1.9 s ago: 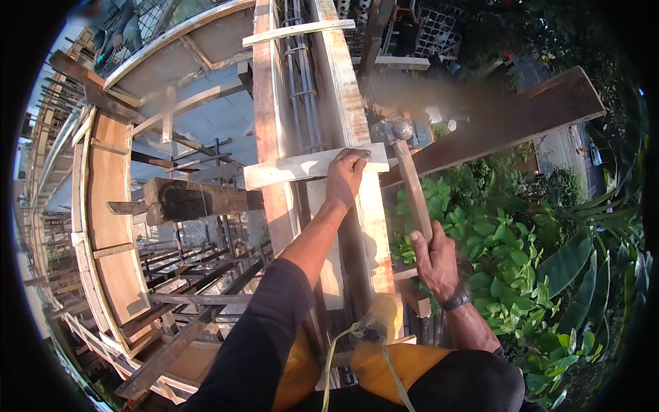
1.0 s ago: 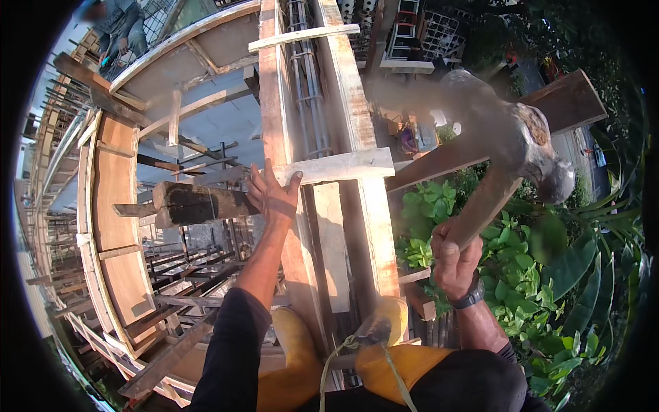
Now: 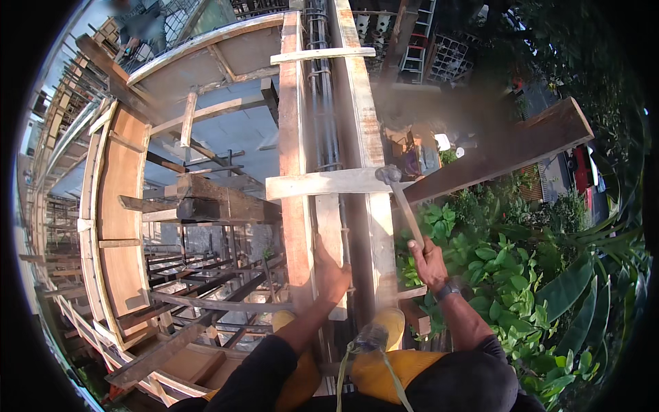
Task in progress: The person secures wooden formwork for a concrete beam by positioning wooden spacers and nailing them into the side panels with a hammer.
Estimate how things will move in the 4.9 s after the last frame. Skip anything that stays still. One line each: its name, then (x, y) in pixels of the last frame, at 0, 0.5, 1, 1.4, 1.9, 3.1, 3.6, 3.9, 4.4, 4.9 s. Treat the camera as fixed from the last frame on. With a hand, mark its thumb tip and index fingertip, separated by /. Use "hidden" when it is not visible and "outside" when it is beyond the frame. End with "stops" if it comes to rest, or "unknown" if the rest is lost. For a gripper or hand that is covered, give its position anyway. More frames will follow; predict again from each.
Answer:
claw hammer with wooden handle: (405, 206) (414, 192) (419, 193) (469, 355) outside outside hidden outside outside outside
short pale wooden spacer board: (331, 252) (320, 246) (239, 53) hidden hidden hidden hidden hidden hidden hidden
left hand: (348, 266)/(315, 240) (337, 265)/(304, 232) (329, 232)/(298, 175) (165, 402)/(131, 364) unknown
right hand: (415, 243)/(420, 249) (421, 233)/(418, 247) (425, 231)/(428, 244) (482, 348)/(481, 349) (557, 395)/(550, 395) outside unknown

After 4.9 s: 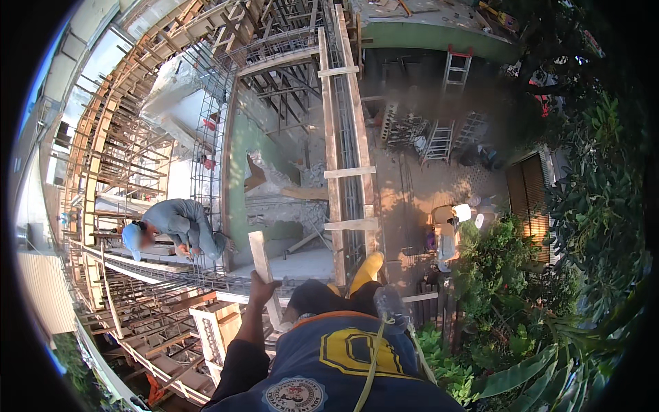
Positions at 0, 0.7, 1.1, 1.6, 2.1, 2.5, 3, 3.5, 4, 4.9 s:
claw hammer with wooden handle: (445, 312) (445, 284) (436, 272) (417, 228) (428, 192) (427, 147) (411, 155) (406, 146) (400, 123) (377, 105)
short pale wooden spacer board: (266, 280) (271, 233) (272, 197) (246, 205) (267, 160) (299, 117) (307, 120) (342, 115) (348, 121) (348, 121)
left hand: (282, 283)/(263, 272) (286, 240)/(269, 228) (284, 203)/(270, 190) (260, 197)/(244, 201) (279, 157)/(261, 162) (307, 118)/(296, 119) (314, 122)/(303, 123) (343, 122)/(340, 111) (344, 124)/(347, 118) (350, 127)/(350, 113)
right hand: (422, 352)/(423, 352) (414, 335)/(413, 337) (421, 306)/(421, 307) (418, 256)/(421, 257) (425, 219)/(432, 224) (422, 165)/(429, 170) (409, 166)/(418, 172) (405, 154)/(410, 157) (397, 134)/(399, 135) (372, 118)/(376, 118)

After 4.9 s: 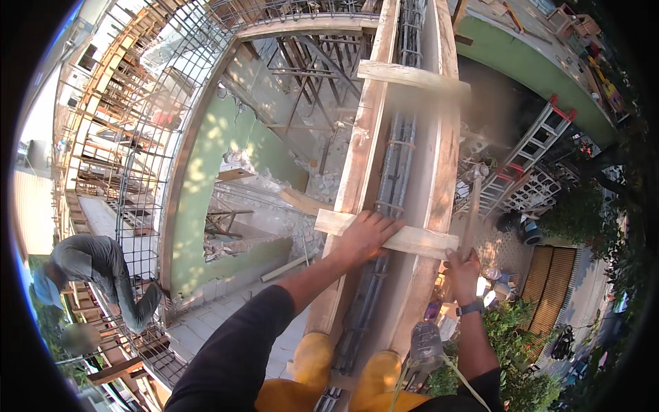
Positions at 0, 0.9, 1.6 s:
left hand: (385, 255)/(400, 220) (356, 235)/(327, 191) (353, 236)/(331, 195)
right hand: (447, 251)/(455, 248) (449, 237)/(456, 231) (449, 239)/(453, 236)

